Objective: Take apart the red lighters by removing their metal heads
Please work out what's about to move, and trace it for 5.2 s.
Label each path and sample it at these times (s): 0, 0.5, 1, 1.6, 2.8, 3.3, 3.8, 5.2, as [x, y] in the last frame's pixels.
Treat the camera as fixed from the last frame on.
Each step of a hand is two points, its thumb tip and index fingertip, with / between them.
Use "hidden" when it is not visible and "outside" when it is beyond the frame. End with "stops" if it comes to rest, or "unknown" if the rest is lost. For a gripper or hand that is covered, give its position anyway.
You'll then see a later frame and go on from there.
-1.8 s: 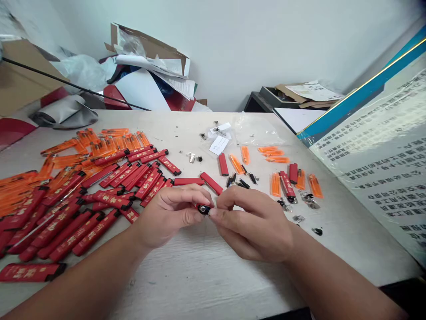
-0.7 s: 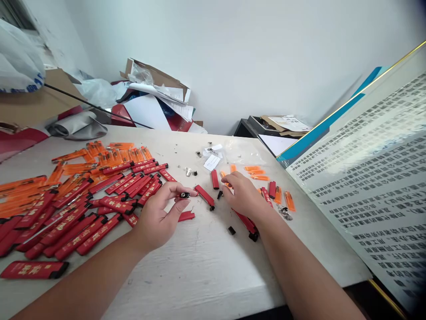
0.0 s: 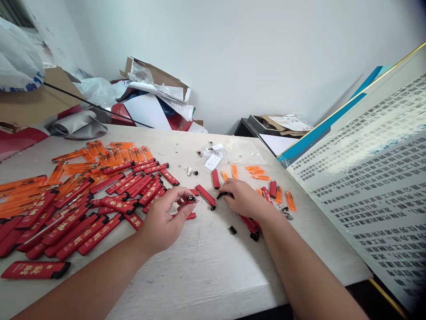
red lighter with exposed nozzle: [189, 199] [190, 199] [192, 202] [201, 220] [206, 222] [208, 223] [207, 223] [208, 232]
small black plastic lighter piece: [220, 196] [220, 192] [220, 193] [215, 208] [212, 220] [212, 222] [217, 222] [215, 230]
left hand: [192, 202]/[194, 199] [193, 204]/[193, 198] [198, 207]/[195, 201] [202, 224]/[206, 219] [208, 227]/[212, 224] [209, 227]/[212, 225] [210, 229]/[212, 222] [213, 232]/[214, 238]
right hand: [228, 195]/[217, 197] [228, 193]/[226, 200] [221, 199]/[221, 202] [216, 212]/[213, 213] [214, 224]/[214, 221] [215, 224]/[213, 221] [218, 223]/[217, 223] [219, 234]/[215, 234]

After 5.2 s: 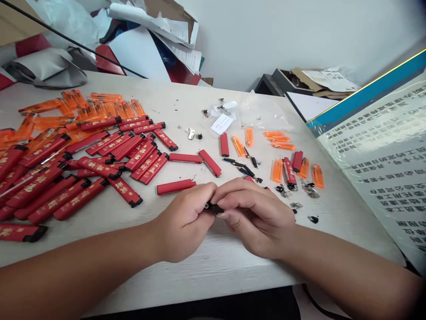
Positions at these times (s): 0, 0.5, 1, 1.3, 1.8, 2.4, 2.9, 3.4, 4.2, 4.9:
small black plastic lighter piece: [217, 209] [218, 207] [221, 205] [220, 200] [219, 204] [220, 209] [219, 212] [217, 211] [216, 208] [218, 214]
left hand: [215, 207]/[215, 215] [213, 209]/[220, 216] [217, 208]/[223, 215] [216, 208]/[238, 214] [218, 208]/[232, 217] [216, 208]/[228, 212] [220, 208]/[226, 216] [221, 207]/[221, 215] [220, 207]/[219, 214] [222, 210]/[226, 221]
right hand: [223, 213]/[217, 213] [228, 207]/[219, 212] [227, 206]/[225, 207] [225, 201]/[223, 201] [226, 205]/[220, 205] [226, 209]/[220, 211] [225, 212]/[221, 214] [225, 213]/[220, 218] [223, 212]/[217, 215] [227, 210]/[221, 218]

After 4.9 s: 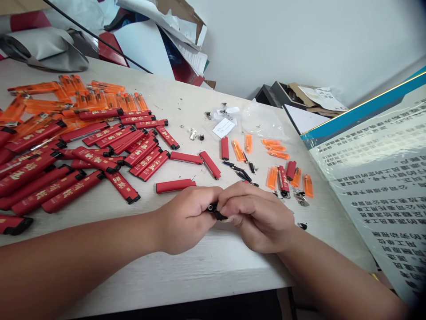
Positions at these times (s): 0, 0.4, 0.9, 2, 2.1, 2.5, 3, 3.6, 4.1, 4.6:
red lighter with exposed nozzle: [211, 208] [207, 201] [208, 200] [211, 206] [211, 205] [209, 205] [204, 210] [207, 209] [207, 202] [204, 201]
small black plastic lighter piece: [220, 216] [237, 205] hidden hidden hidden hidden hidden hidden hidden hidden
left hand: [222, 212]/[226, 223] [217, 208]/[214, 212] [216, 209]/[212, 212] [212, 211]/[214, 212] [212, 211]/[214, 212] [214, 215]/[219, 206] [210, 219]/[215, 208] [215, 215]/[214, 212] [210, 214]/[218, 205] [206, 210]/[215, 202]
right hand: [228, 212]/[224, 220] [237, 203]/[241, 201] [229, 208]/[219, 214] [226, 206]/[228, 217] [225, 207]/[228, 218] [226, 211]/[226, 222] [229, 213]/[228, 224] [221, 216]/[221, 225] [227, 209]/[222, 220] [231, 202]/[231, 214]

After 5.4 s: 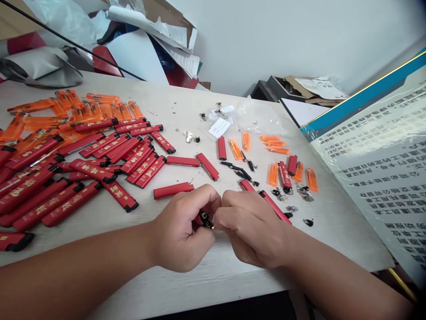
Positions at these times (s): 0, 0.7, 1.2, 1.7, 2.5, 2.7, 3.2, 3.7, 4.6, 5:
red lighter with exposed nozzle: [203, 218] [204, 217] [204, 213] [201, 210] [203, 203] [202, 205] [201, 205] [202, 203] [206, 199] [207, 199]
small black plastic lighter piece: hidden hidden hidden [233, 195] [211, 205] [209, 205] [207, 207] [209, 206] hidden hidden
left hand: [205, 227]/[213, 223] [205, 225]/[209, 221] [207, 222]/[210, 218] [204, 220]/[210, 211] [211, 212]/[208, 208] [209, 214]/[206, 208] [209, 216]/[204, 209] [216, 218]/[206, 210] [217, 202]/[202, 214] [210, 203]/[204, 215]
right hand: [229, 220]/[219, 232] [225, 220]/[218, 232] [222, 217]/[216, 230] [233, 204]/[227, 164] [215, 207]/[205, 203] [214, 207]/[203, 203] [214, 208]/[199, 206] [215, 209]/[206, 206] [220, 208]/[206, 215] [217, 210]/[203, 218]

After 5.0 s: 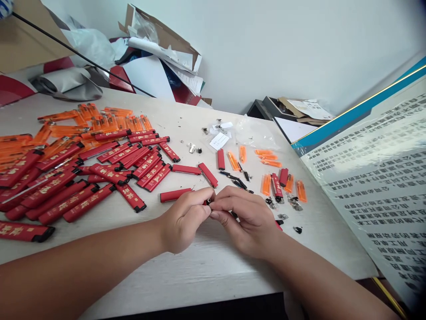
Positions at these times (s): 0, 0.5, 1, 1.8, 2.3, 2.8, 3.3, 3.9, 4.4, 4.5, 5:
red lighter with exposed nozzle: [208, 202] [205, 203] [204, 203] [204, 204] [202, 203] [204, 208] [203, 211] [203, 208] stops
small black plastic lighter piece: hidden hidden hidden hidden hidden [228, 212] [223, 214] [215, 217] [217, 212] [217, 212] [218, 207]
left hand: [210, 205]/[205, 215] [209, 206]/[201, 214] [207, 207]/[199, 214] [208, 209]/[199, 215] [206, 214]/[204, 214] [200, 226]/[208, 217] [203, 227]/[208, 218] [210, 220]/[209, 217] [212, 210]/[210, 217] [212, 210]/[210, 217] [212, 224]/[213, 217]
right hand: [217, 211]/[205, 216] [215, 210]/[206, 216] [214, 212]/[206, 220] [213, 212]/[209, 225] [216, 213]/[207, 213] [228, 217]/[221, 212] [224, 219]/[217, 214] [223, 220]/[212, 219] [224, 216]/[213, 213] [224, 215]/[213, 211] [224, 209]/[215, 204]

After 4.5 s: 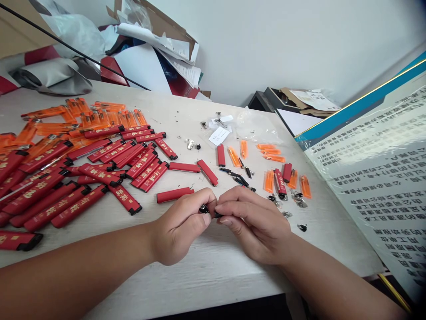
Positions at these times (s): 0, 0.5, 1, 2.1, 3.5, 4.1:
red lighter with exposed nozzle: [203, 210] [204, 209] [205, 211] [208, 210] [197, 208] [196, 216]
small black plastic lighter piece: [218, 215] [219, 211] hidden [232, 215] hidden hidden
left hand: [212, 213]/[210, 220] [212, 227]/[213, 219] [219, 228]/[216, 223] [208, 230]/[212, 213] [215, 200]/[213, 210] [215, 205]/[216, 218]
right hand: [225, 219]/[212, 215] [224, 212]/[215, 208] [218, 219]/[210, 219] [222, 216]/[218, 219] [222, 199]/[225, 204] [223, 202]/[225, 211]

